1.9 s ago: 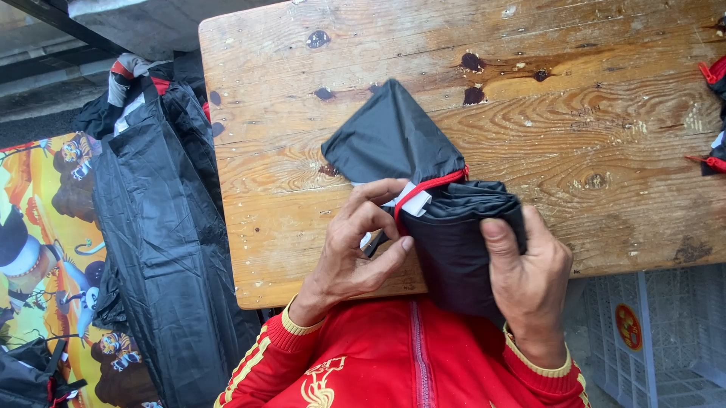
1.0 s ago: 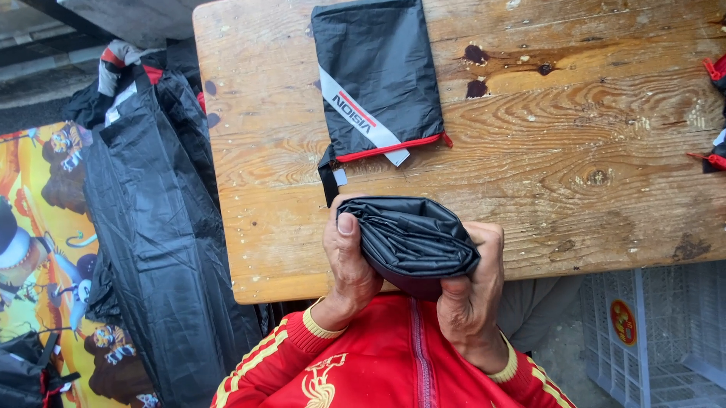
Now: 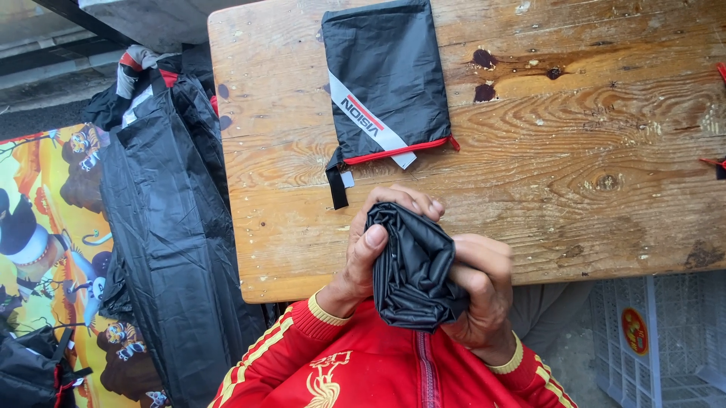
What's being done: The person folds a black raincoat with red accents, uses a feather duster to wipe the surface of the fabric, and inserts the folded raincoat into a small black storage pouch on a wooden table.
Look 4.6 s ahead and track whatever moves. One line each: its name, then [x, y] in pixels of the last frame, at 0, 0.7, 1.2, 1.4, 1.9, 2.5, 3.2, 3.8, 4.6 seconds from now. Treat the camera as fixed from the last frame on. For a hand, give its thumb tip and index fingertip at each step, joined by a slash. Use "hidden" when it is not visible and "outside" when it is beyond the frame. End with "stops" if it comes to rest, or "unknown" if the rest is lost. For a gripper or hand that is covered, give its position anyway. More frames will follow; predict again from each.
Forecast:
black storage pouch with red zipper: [386, 82] [386, 82] [386, 82] [386, 82] [400, 109] [402, 133] [391, 130] [433, 141] [405, 152]
folded black raincoat: [413, 266] [419, 296] [419, 302] [420, 295] [435, 272] [450, 256] [440, 282] [462, 283] [421, 278]
left hand: [381, 232]/[414, 214] [386, 266]/[369, 246] [406, 264]/[386, 260] [423, 231]/[407, 216] [403, 151]/[404, 142] [424, 212]/[428, 200] [445, 204]/[433, 210] [421, 237]/[368, 168] [433, 268]/[363, 153]
right hand: [441, 292]/[441, 269] [469, 305]/[439, 276] [452, 292]/[433, 284] [452, 275]/[420, 273] [478, 217]/[441, 213] [483, 205]/[460, 216] [427, 233]/[450, 238] [473, 208]/[467, 230] [465, 212]/[485, 189]

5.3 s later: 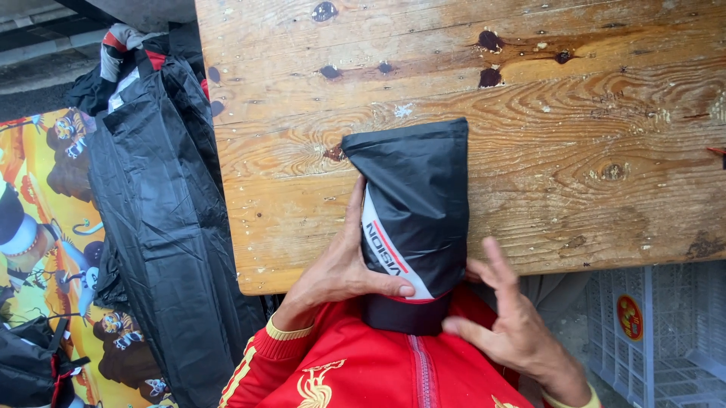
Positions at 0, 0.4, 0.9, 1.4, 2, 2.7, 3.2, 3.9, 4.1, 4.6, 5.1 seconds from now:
black storage pouch with red zipper: [413, 206] [419, 221] [403, 242] [413, 178] [427, 184] [427, 210] [392, 269] [412, 260] [413, 261] [420, 261] [443, 168]
folded black raincoat: [406, 314] [404, 324] hidden hidden hidden [423, 198] [386, 217] hidden hidden hidden hidden
left hand: [408, 290]/[356, 176] [410, 308]/[359, 182] [388, 316]/[345, 207] [383, 225]/[400, 195] [404, 241]/[407, 177] [393, 231]/[379, 181] [351, 220]/[343, 161] [396, 226]/[387, 196] [397, 219]/[388, 201] [404, 201]/[394, 190] [453, 256]/[442, 156]
right hand: [450, 331]/[492, 243] [419, 289]/[445, 206] [436, 312]/[500, 222] [431, 242]/[450, 182] [452, 217]/[466, 175] [431, 248]/[474, 173] [428, 272]/[432, 227] [468, 241]/[483, 162] [443, 226]/[471, 165] [434, 212]/[453, 203] [460, 197]/[503, 150]

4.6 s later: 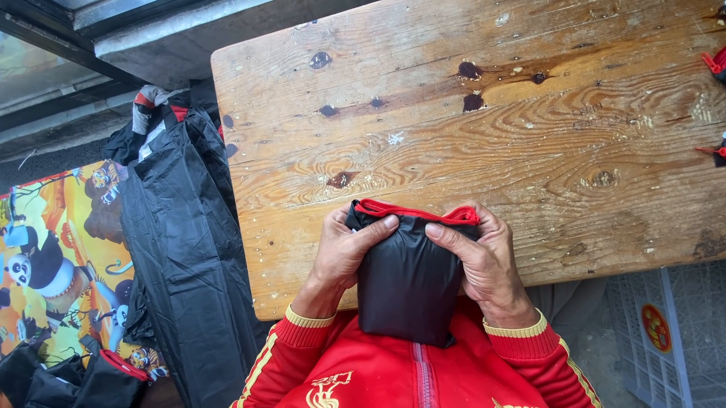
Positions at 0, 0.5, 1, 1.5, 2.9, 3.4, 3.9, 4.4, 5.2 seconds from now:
black storage pouch with red zipper: [411, 272] [415, 183] [373, 211] [360, 220] [390, 227] [399, 224] [404, 177] [398, 116] [401, 40]
left hand: [397, 219]/[388, 210] [440, 265]/[417, 175] [405, 239]/[395, 180] [398, 238]/[384, 190] [347, 160]/[344, 157] [379, 178]/[342, 153] [383, 150]/[355, 112] [389, 67]/[376, 67] [389, 74]/[379, 54]
right hand: [424, 227]/[442, 218] [438, 210]/[475, 166] [405, 252]/[406, 221] [411, 242]/[407, 230] [389, 186]/[400, 158] [363, 225]/[383, 161] [444, 135]/[450, 118] [400, 51]/[411, 67] [399, 90]/[411, 34]

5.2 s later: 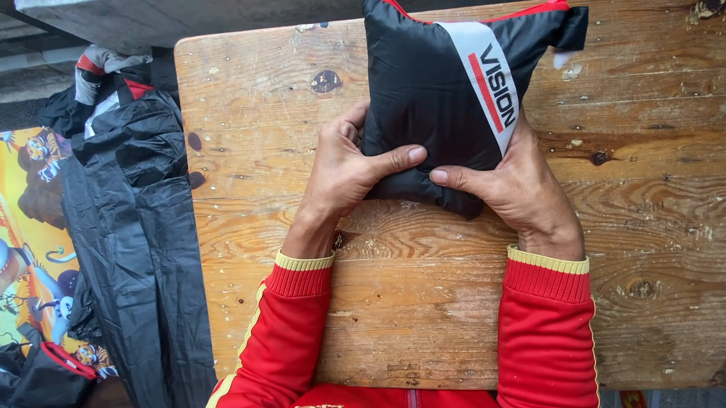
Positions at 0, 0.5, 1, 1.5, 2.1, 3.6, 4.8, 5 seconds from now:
black storage pouch with red zipper: [445, 104] [437, 129] [432, 172] [457, 140] [424, 107] [438, 137] [431, 226] [426, 235]
left hand: [422, 151]/[410, 114] [418, 127]/[407, 110] [419, 143]/[406, 122] [438, 186]/[424, 127] [416, 162]/[396, 89] [414, 114]/[393, 119] [452, 333]/[465, 278] [455, 302]/[432, 253]
right hand: [431, 173]/[459, 94] [455, 124]/[456, 99] [458, 111]/[464, 111] [495, 94]/[494, 82] [439, 173]/[448, 109] [418, 182]/[461, 89] outside outside

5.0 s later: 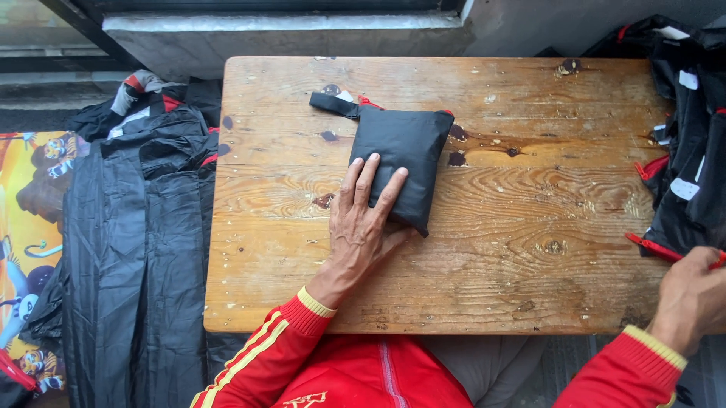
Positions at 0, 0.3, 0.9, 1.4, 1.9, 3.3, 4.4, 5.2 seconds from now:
black storage pouch with red zipper: [399, 168] [385, 149] [373, 137] [360, 130] [356, 135] [357, 131] [323, 126] [329, 127]
brown feather duster: [659, 186] [569, 131] [397, 194] [491, 86] [460, 92] [377, 154] [381, 131] [406, 117]
left hand: [419, 230]/[403, 172] [387, 203]/[367, 161] [359, 195]/[340, 162] [344, 179]/[327, 157] [315, 160]/[328, 148] [326, 170]/[333, 150] [305, 163]/[315, 143] [317, 167]/[293, 133]
right hand: [717, 252]/[702, 276] [586, 256]/[583, 262] [470, 210]/[492, 215] [515, 161]/[531, 194] [497, 171]/[519, 204] [456, 207]/[479, 225] [433, 209]/[455, 238] [464, 210]/[489, 240]

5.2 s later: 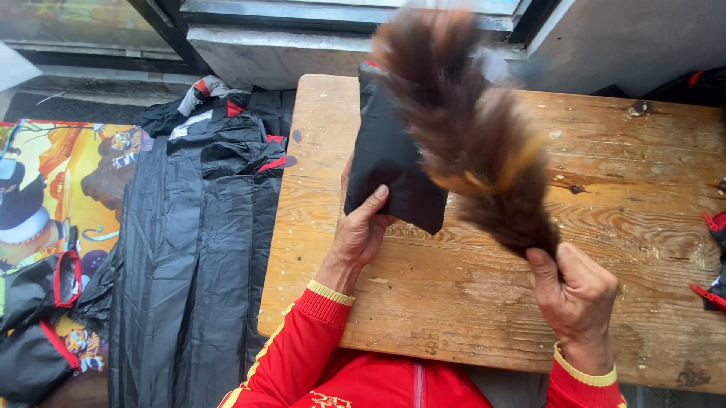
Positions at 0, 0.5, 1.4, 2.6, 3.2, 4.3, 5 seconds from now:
black storage pouch with red zipper: [399, 153] [446, 148] [432, 173] [392, 238] [394, 225] [389, 251] [444, 272]
brown feather duster: [482, 153] [445, 201] [400, 226] [426, 208] [364, 279] [459, 218] [498, 178]
left hand: [385, 190]/[362, 155] [407, 211]/[396, 182] [412, 200]/[398, 173] [363, 286]/[349, 264] [405, 236]/[388, 215] [355, 302]/[357, 239] [377, 296]/[413, 270]
right hand: [537, 251]/[560, 283] [540, 237]/[554, 245] [463, 288]/[463, 284] [480, 286]/[505, 300] [456, 313]/[472, 318] [513, 276]/[533, 293] [536, 285]/[505, 254]

